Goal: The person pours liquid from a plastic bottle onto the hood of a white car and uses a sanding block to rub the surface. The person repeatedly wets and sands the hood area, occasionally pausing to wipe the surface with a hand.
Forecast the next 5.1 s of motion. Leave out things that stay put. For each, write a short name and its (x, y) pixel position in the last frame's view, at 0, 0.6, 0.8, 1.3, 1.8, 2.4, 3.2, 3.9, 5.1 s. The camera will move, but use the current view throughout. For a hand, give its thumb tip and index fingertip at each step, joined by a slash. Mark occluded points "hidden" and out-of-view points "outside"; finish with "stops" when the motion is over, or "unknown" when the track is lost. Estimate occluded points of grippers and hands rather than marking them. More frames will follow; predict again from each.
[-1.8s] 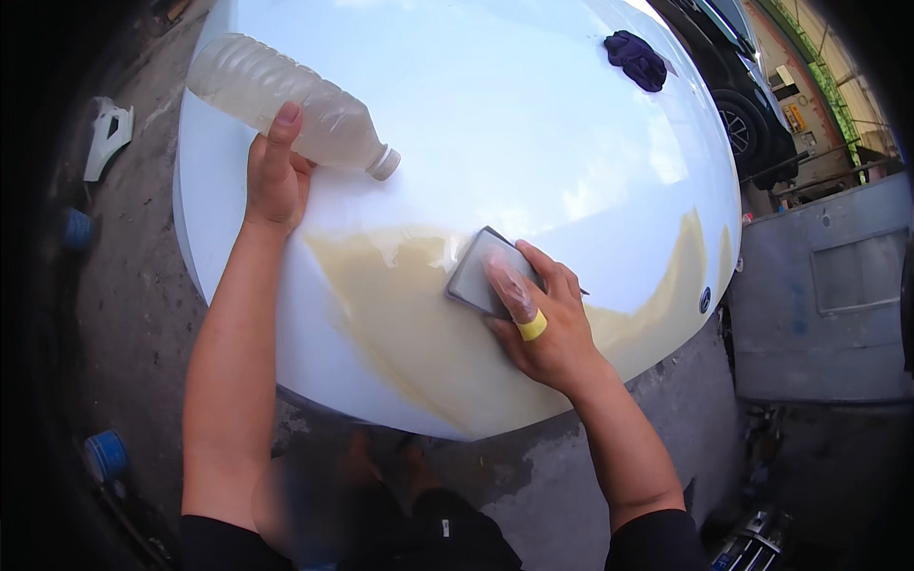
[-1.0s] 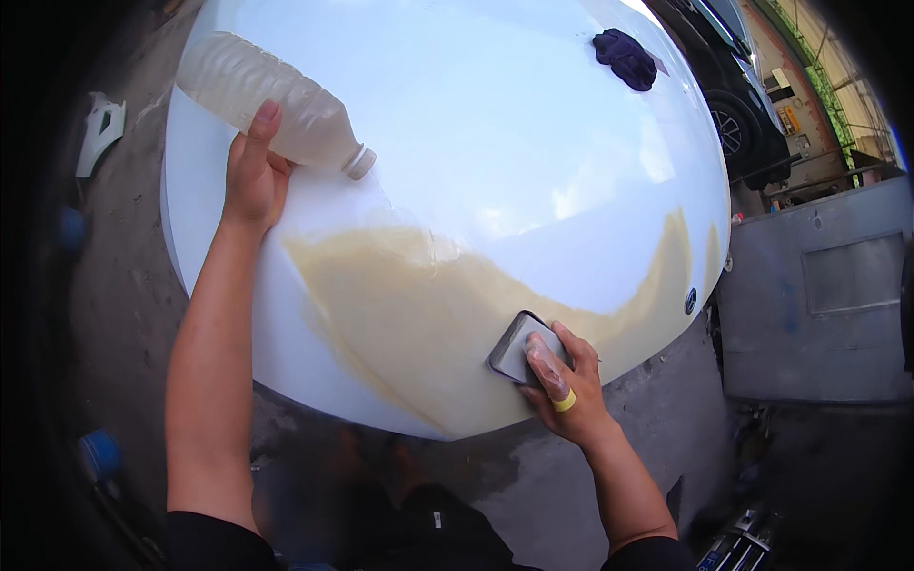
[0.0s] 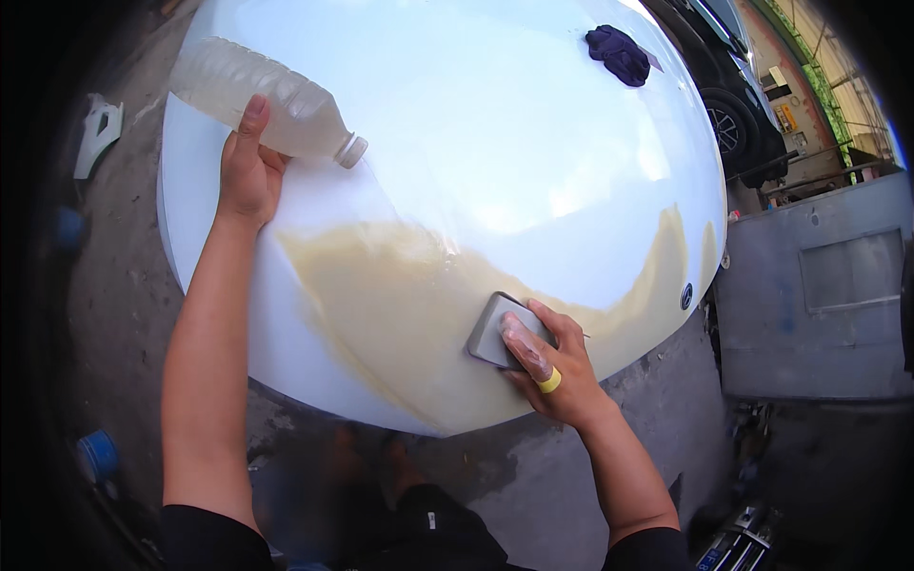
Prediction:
clear plastic water bottle: (266, 101) (267, 101) (258, 105) (261, 101) (265, 101) (270, 98) (259, 85) (270, 74) (255, 92)
gray sanding block with sandpaper: (511, 335) (466, 244) (501, 335) (477, 360) (450, 362) (401, 256) (389, 344) (298, 227) (388, 394)
left hand: (254, 98)/(281, 87) (255, 96)/(283, 83) (246, 101)/(274, 90) (254, 98)/(284, 88) (265, 97)/(293, 88) (267, 96)/(303, 87) (261, 81)/(293, 73) (271, 76)/(307, 71) (241, 86)/(283, 73)
right hand: (511, 369)/(503, 333) (467, 281)/(447, 218) (502, 369)/(490, 333) (481, 387)/(467, 363) (452, 385)/(436, 352) (403, 301)/(388, 236) (393, 371)/(371, 324) (313, 287)/(280, 223) (394, 411)/(377, 398)

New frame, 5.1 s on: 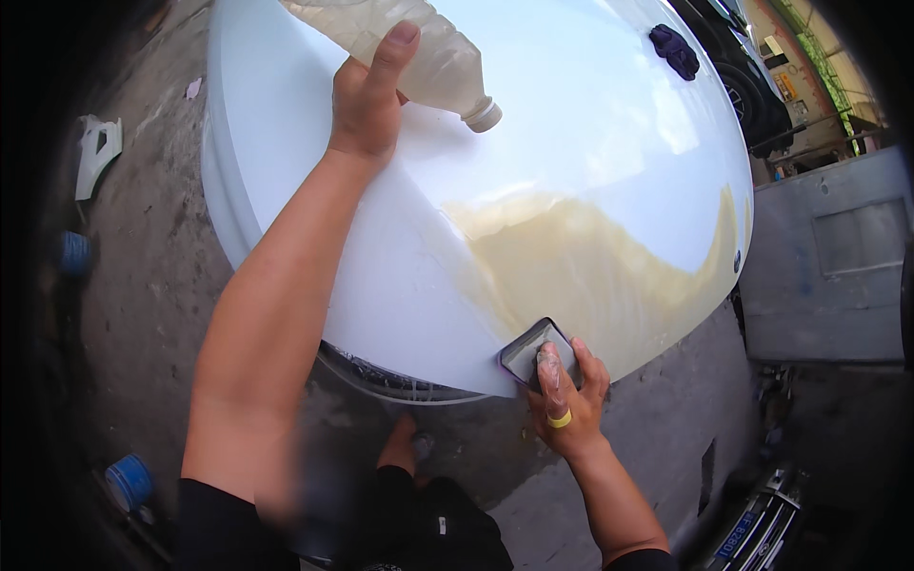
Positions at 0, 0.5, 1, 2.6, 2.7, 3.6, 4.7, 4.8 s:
clear plastic water bottle: (397, 46) (317, 124) (320, 121) (328, 125) (328, 125) (328, 123) (315, 107) (324, 110)
gray sanding block with sandpaper: (540, 358) (529, 340) (515, 309) (528, 328) (519, 308) (495, 248) (532, 331) (564, 384)
left hand: (402, 32)/(416, 35) (307, 130)/(339, 101) (312, 124)/(346, 97) (315, 119)/(353, 93) (319, 120)/(356, 94) (315, 121)/(352, 94) (297, 110)/(325, 86) (301, 112)/(329, 85)
right hand: (537, 376)/(541, 361) (529, 361)/(523, 341) (517, 335)/(504, 306) (526, 337)/(508, 309) (522, 326)/(503, 292) (512, 286)/(480, 240) (541, 357)/(532, 338) (558, 386)/(559, 382)

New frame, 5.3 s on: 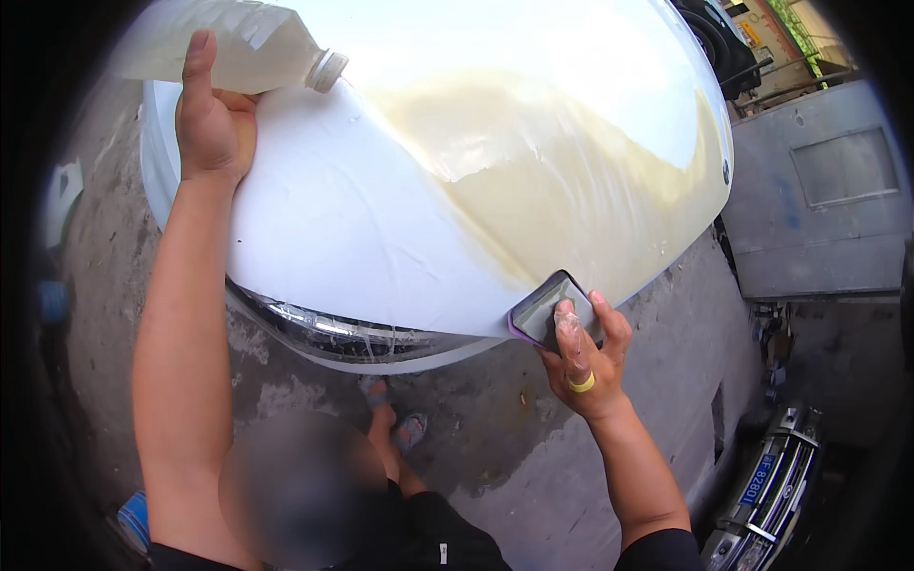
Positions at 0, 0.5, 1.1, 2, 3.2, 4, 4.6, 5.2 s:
clear plastic water bottle: (221, 44) (215, 48) (219, 48) (208, 56) (521, 11) (518, 34) (534, 46) (552, 48)
gray sanding block with sandpaper: (553, 314) (544, 302) (466, 215) (560, 310) (551, 325) (522, 352) (504, 336) (553, 331)
left hand: (187, 49)/(231, 30) (193, 40)/(231, 26) (199, 38)/(237, 28) (185, 47)/(225, 36) outside (519, 10)/(529, 27) (544, 32)/(543, 40) (562, 43)/(559, 53)
right hand: (540, 328)/(549, 311) (533, 314)/(532, 301) (472, 264)/(457, 230) (541, 331)/(549, 322) (494, 334)/(570, 343) (477, 343)/(561, 356) (461, 330)/(541, 336) (496, 343)/(549, 318)

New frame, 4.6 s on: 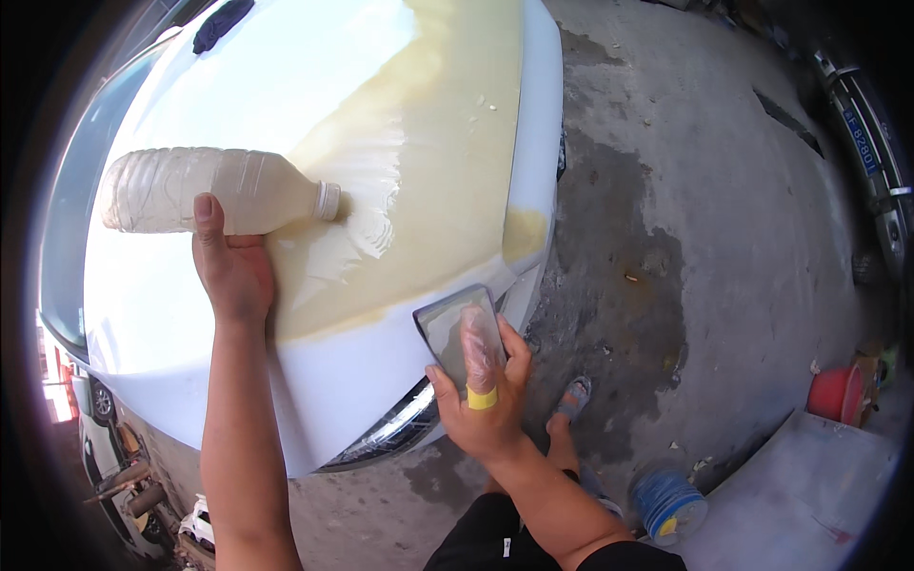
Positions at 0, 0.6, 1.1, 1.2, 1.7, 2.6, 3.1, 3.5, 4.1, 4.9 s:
clear plastic water bottle: (217, 191) (213, 187) (216, 183) (218, 172) (152, 256) (158, 248) (159, 257) (158, 261) (161, 261) (152, 264)
gray sanding block with sandpaper: (461, 335) (492, 287) (443, 303) (370, 309) (350, 329) (283, 341) (403, 300) (495, 261) (472, 286) (505, 270)
left hand: (195, 198)/(223, 167) (199, 196)/(231, 162) (204, 186)/(242, 155) (203, 183)/(241, 155) (129, 271)/(150, 234) (141, 260)/(162, 225) (138, 267)/(157, 239) (137, 273)/(155, 245) stops
right hand: (441, 358)/(474, 313) (473, 338)/(462, 294) (450, 341)/(412, 323) (410, 344)/(367, 332) (388, 352)/(340, 349) (316, 364)/(269, 362) (423, 341)/(378, 313) (489, 308)/(475, 246) (460, 319)/(479, 260) (478, 315)/(522, 260)

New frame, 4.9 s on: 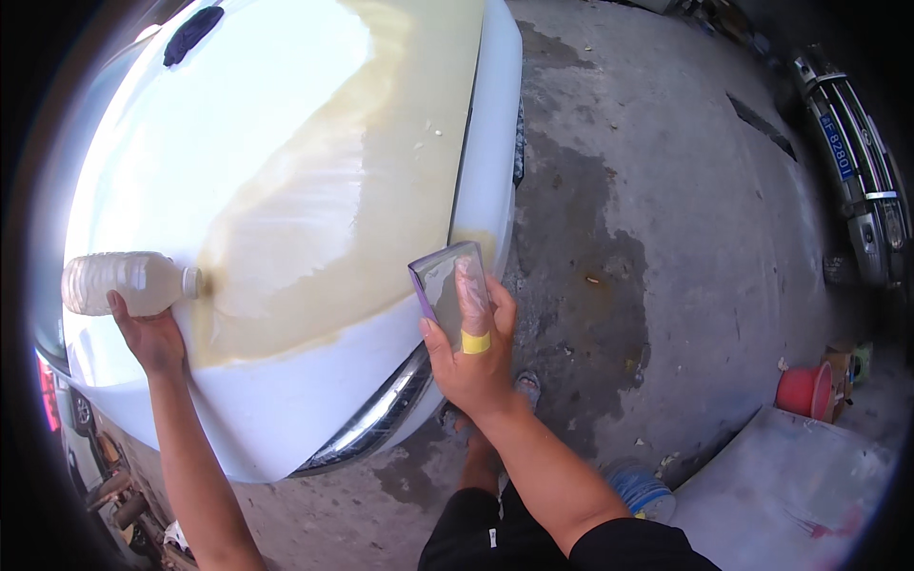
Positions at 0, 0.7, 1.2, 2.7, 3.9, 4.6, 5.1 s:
clear plastic water bottle: (127, 283) (131, 284) (132, 283) (137, 276) (133, 289) (131, 196) (149, 154)
gray sanding block with sandpaper: (450, 288) (439, 312) (438, 230) (376, 111) (312, 230) (395, 94) (327, 151)
left hand: (110, 295)/(131, 263) (111, 296)/(132, 264) (112, 297)/(132, 265) (127, 283)/(141, 250) (130, 290)/(143, 258) (131, 189)/(145, 170) (144, 152)/(164, 134)
right hand: (428, 330)/(463, 281) (420, 337)/(449, 281) (417, 273)/(445, 201) (365, 166)/(377, 98) (322, 252)/(312, 179) (371, 140)/(398, 76) (310, 197)/(331, 121)

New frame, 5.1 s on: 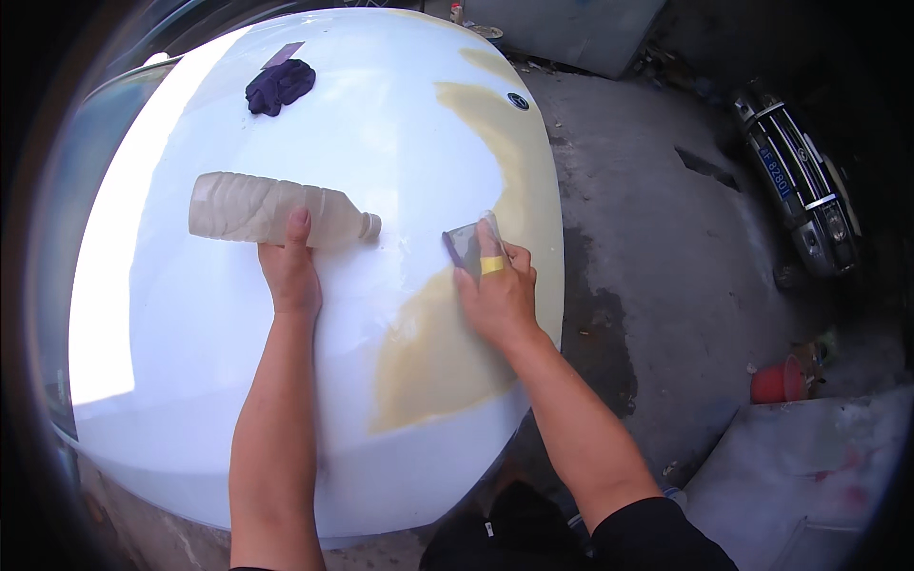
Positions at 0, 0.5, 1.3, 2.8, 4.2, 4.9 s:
gray sanding block with sandpaper: (474, 250) (439, 287) (483, 249) (483, 236) (500, 199) (506, 194)
right hand: (456, 283)/(478, 227) (436, 308)/(454, 247) (464, 285)/(487, 230) (476, 262)/(495, 206) (488, 222)/(513, 182) (497, 214)/(516, 171)

